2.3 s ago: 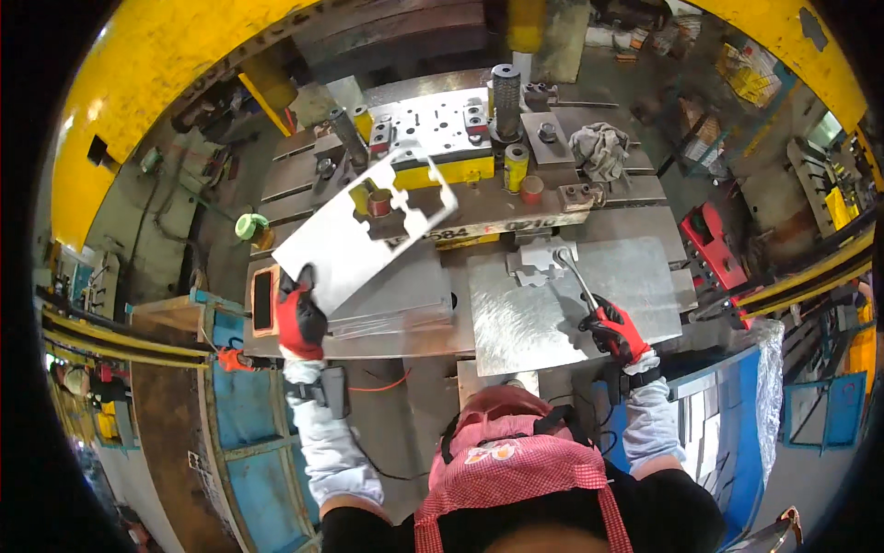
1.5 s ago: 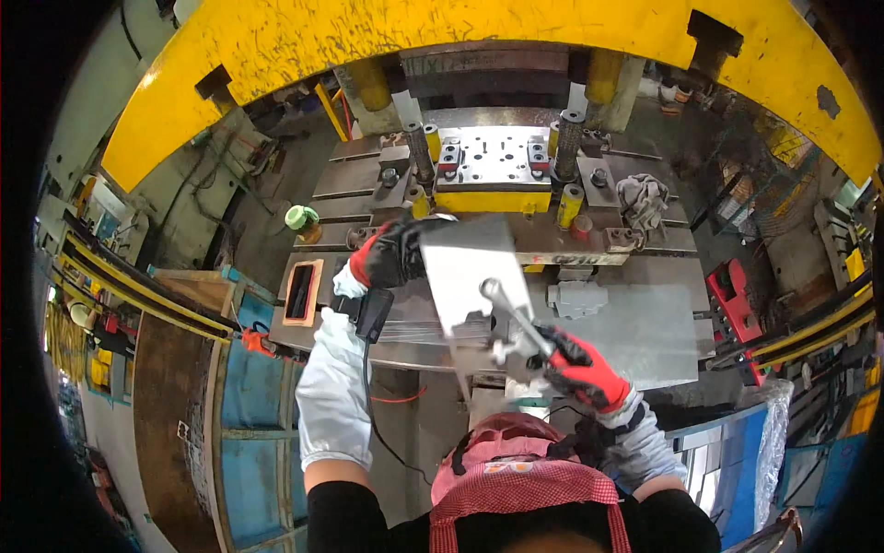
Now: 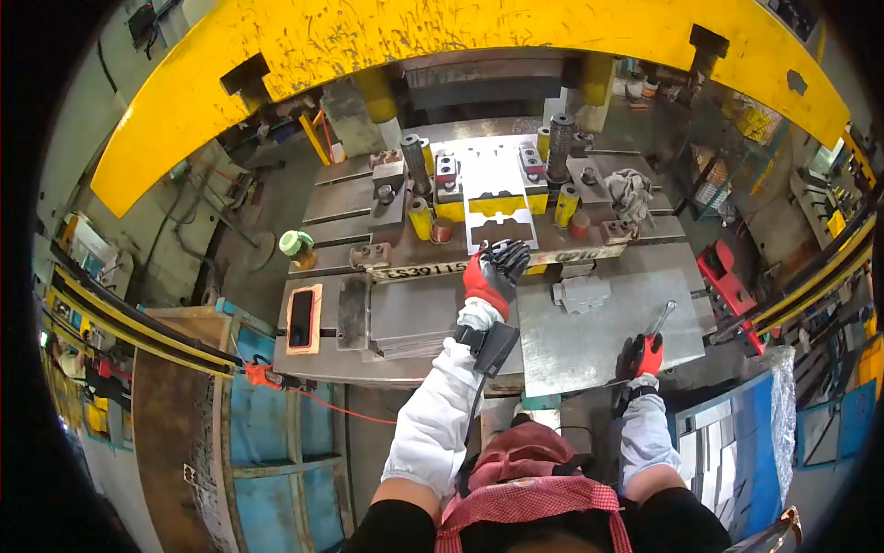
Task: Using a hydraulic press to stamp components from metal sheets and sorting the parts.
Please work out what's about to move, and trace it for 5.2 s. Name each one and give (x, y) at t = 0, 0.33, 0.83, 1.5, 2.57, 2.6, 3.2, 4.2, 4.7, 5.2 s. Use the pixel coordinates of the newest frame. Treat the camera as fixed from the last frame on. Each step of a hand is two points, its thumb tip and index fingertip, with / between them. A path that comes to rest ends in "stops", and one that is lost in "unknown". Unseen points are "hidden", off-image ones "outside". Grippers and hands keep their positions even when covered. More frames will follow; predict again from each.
metal magnetic pickup tool: (660, 321) (661, 319) (660, 318) (662, 319) (607, 319) (609, 313) (621, 296) (513, 268) (568, 338) (554, 267)
rectangular metal sheet: (495, 194) (494, 192) (496, 193) (501, 198) (216, 469) (196, 475) hidden hidden hidden hidden
rectangular metal sheet: (417, 307) (417, 307) (417, 307) (417, 307) (417, 307) (417, 307) (417, 307) (417, 307) (446, 304) (493, 200)
left hand: (482, 242)/(510, 238) (480, 242)/(507, 239) (477, 241)/(506, 238) (483, 241)/(509, 237) (277, 470)/(277, 465) (269, 471)/(270, 466) (564, 360)/(562, 337) (508, 375)/(505, 363) (485, 356)/(478, 328) (486, 253)/(485, 225)
right hand: (646, 336)/(651, 334) (641, 336)/(647, 335) (644, 336)/(649, 333) (644, 338)/(647, 338) (619, 350)/(610, 334) (623, 344)/(613, 331) (625, 341)/(622, 316) (544, 282)/(541, 284) (609, 368)/(587, 343) (583, 314)/(567, 290)

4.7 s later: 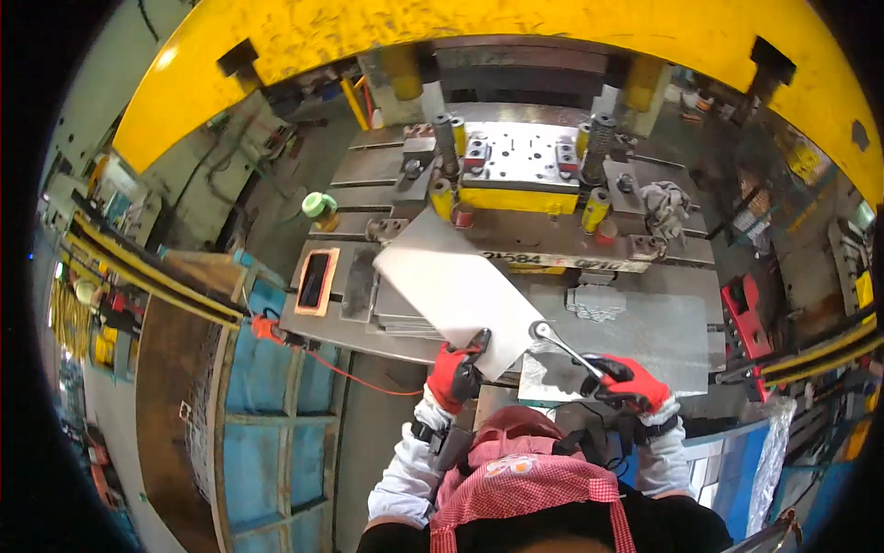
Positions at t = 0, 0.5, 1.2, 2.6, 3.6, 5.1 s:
metal magnetic pickup tool: (569, 351) (569, 277) (564, 278) (570, 278) (565, 273) (642, 334)
rectangular metal sheet: (457, 292) (523, 194) (524, 195) (533, 200) (525, 198) (524, 172)
left hand: (484, 352)/(483, 322) (505, 248)/(509, 219) (500, 225)/(514, 226) (502, 225)/(520, 226) (500, 231)/(517, 235) (501, 200)/(509, 199)
right hand: (603, 391)/(587, 360) (587, 332)/(578, 303) (580, 324)/(573, 317) (585, 327)/(573, 324) (581, 324)/(576, 316) (635, 365)/(636, 355)

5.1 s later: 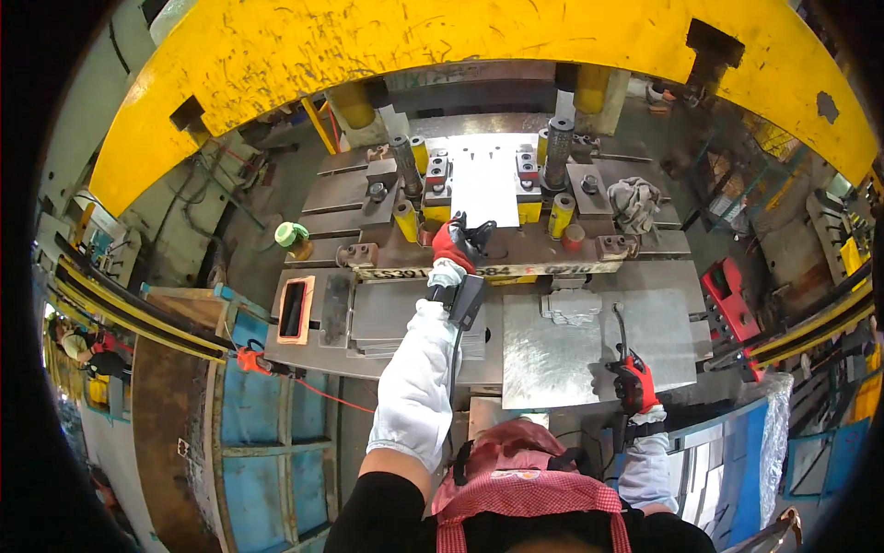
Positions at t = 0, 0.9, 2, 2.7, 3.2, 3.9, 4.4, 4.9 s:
metal magnetic pickup tool: (622, 332) (631, 334) (630, 333) (628, 333) (642, 319) (531, 178) (601, 325) (515, 324)
rectangular metal sheet: (485, 182) (488, 181) (488, 181) (488, 181) (488, 181) (475, 190) (415, 222) (484, 292)
stamped metal part: hidden hidden hidden hidden hidden (488, 149) (569, 306) (573, 304)
left hand: (464, 213)/(473, 211) (398, 390)/(385, 366) (393, 384)/(386, 368) (393, 384)/(386, 365) (403, 395)/(388, 373) (480, 224)/(491, 220) (357, 250)/(360, 237) (447, 241)/(460, 232)
right hand: (618, 364)/(618, 353) (621, 356)/(620, 358) (620, 356)/(621, 359) (621, 355)/(619, 357) (625, 351)/(635, 335) (544, 224)/(536, 204) (611, 357)/(605, 343) (552, 374)/(546, 320)

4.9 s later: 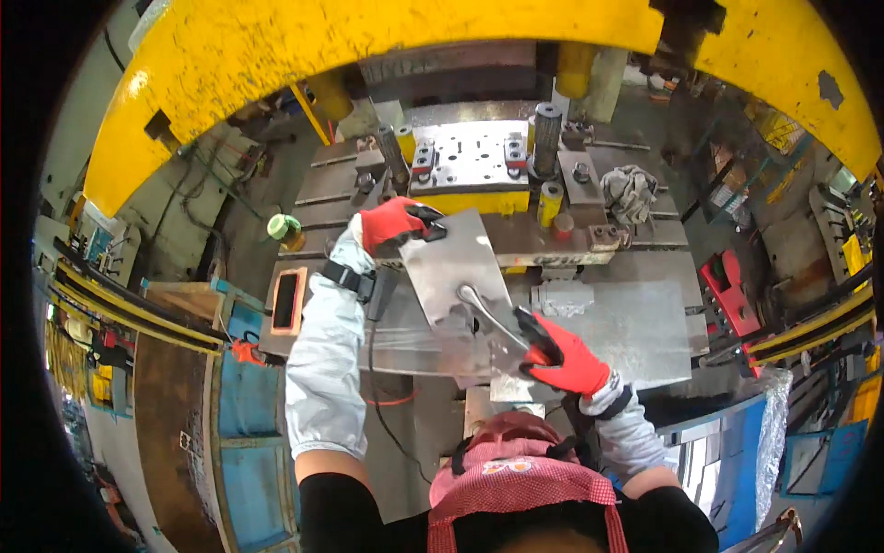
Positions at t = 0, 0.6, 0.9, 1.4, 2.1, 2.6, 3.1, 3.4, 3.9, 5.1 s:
metal magnetic pickup tool: (495, 319) (492, 198) (494, 187) (650, 322) (650, 321) (650, 319) (651, 318) (652, 320) (646, 312) (586, 318)
rectangular metal sheet: (463, 286) (470, 190) (468, 191) (471, 194) (469, 192) (466, 191) (470, 191) (472, 192) (460, 194) (187, 459)
left hand: (425, 235)/(439, 225) (437, 238)/(470, 242) (448, 239)/(477, 237) (452, 238)/(480, 239) (451, 236)/(480, 239) (449, 235)/(476, 239) (450, 236)/(476, 235) (453, 233)/(480, 235) (443, 238)/(470, 240) (242, 426)/(240, 415)
right hand: (532, 371)/(527, 315) (507, 224)/(500, 222) (507, 213)/(503, 200) (633, 342)/(638, 338) (630, 340)/(640, 335) (626, 340)/(639, 334) (627, 338)/(644, 332) (629, 339)/(641, 333) (618, 343)/(630, 332) (602, 350)/(595, 337)

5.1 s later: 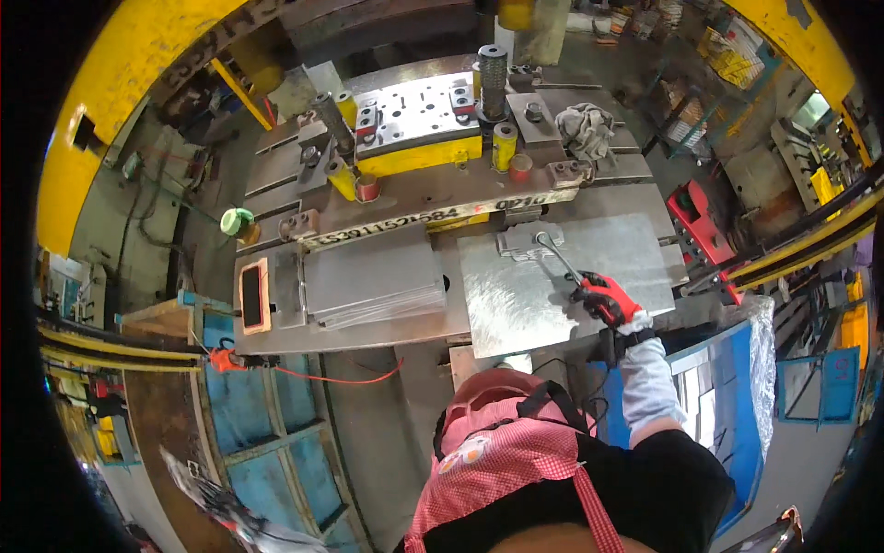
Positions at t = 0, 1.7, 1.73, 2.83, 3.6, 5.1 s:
metal magnetic pickup tool: (562, 259) (527, 257) (522, 251) (486, 219) (485, 219) (478, 202)
rectangular metal sheet: (373, 272) (435, 178) (434, 171) (409, 154) (403, 155) (413, 154)
left hand: (237, 434)/(233, 423) (417, 223)/(419, 202) (411, 214)/(415, 196) (408, 190)/(430, 186) stops
right hand: (583, 289)/(573, 277) (564, 312)/(546, 283) (558, 307)/(539, 279) (525, 262)/(516, 255) (522, 263)/(511, 249) (509, 252)/(505, 250)

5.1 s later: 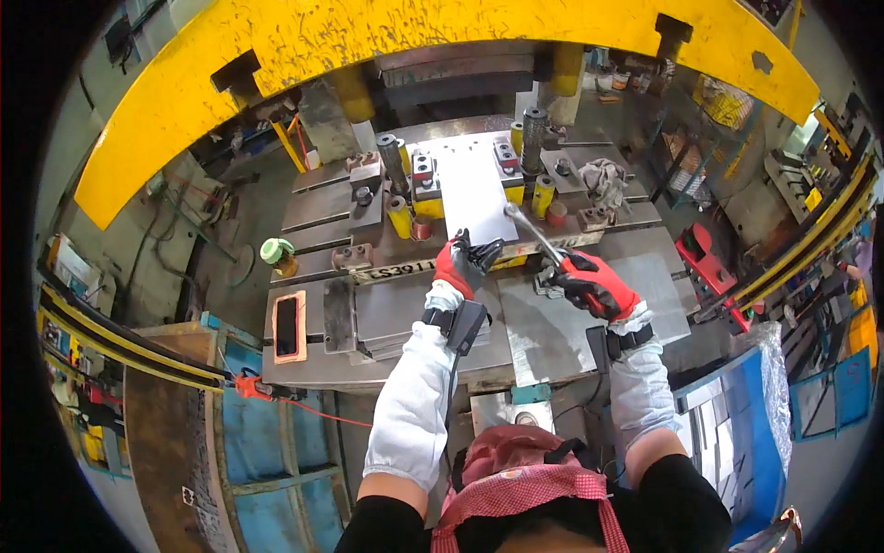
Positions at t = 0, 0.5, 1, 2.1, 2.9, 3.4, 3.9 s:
metal magnetic pickup tool: (535, 234) (506, 168) (589, 290) (624, 292) stops
rectangular metal sheet: (474, 195) (476, 195) (484, 181) stops
stamped metal part: hidden (465, 147) (560, 281) stops
left hand: (458, 228)/(477, 229) (447, 237)/(463, 234) (451, 233)/(460, 224) (417, 391)/(399, 366) (411, 392)/(398, 367) (414, 394)/(401, 372) (410, 387)/(398, 368)
right hand: (561, 275)/(556, 274) (527, 212)/(518, 204) (604, 316)/(596, 308) (616, 319)/(618, 316) stops

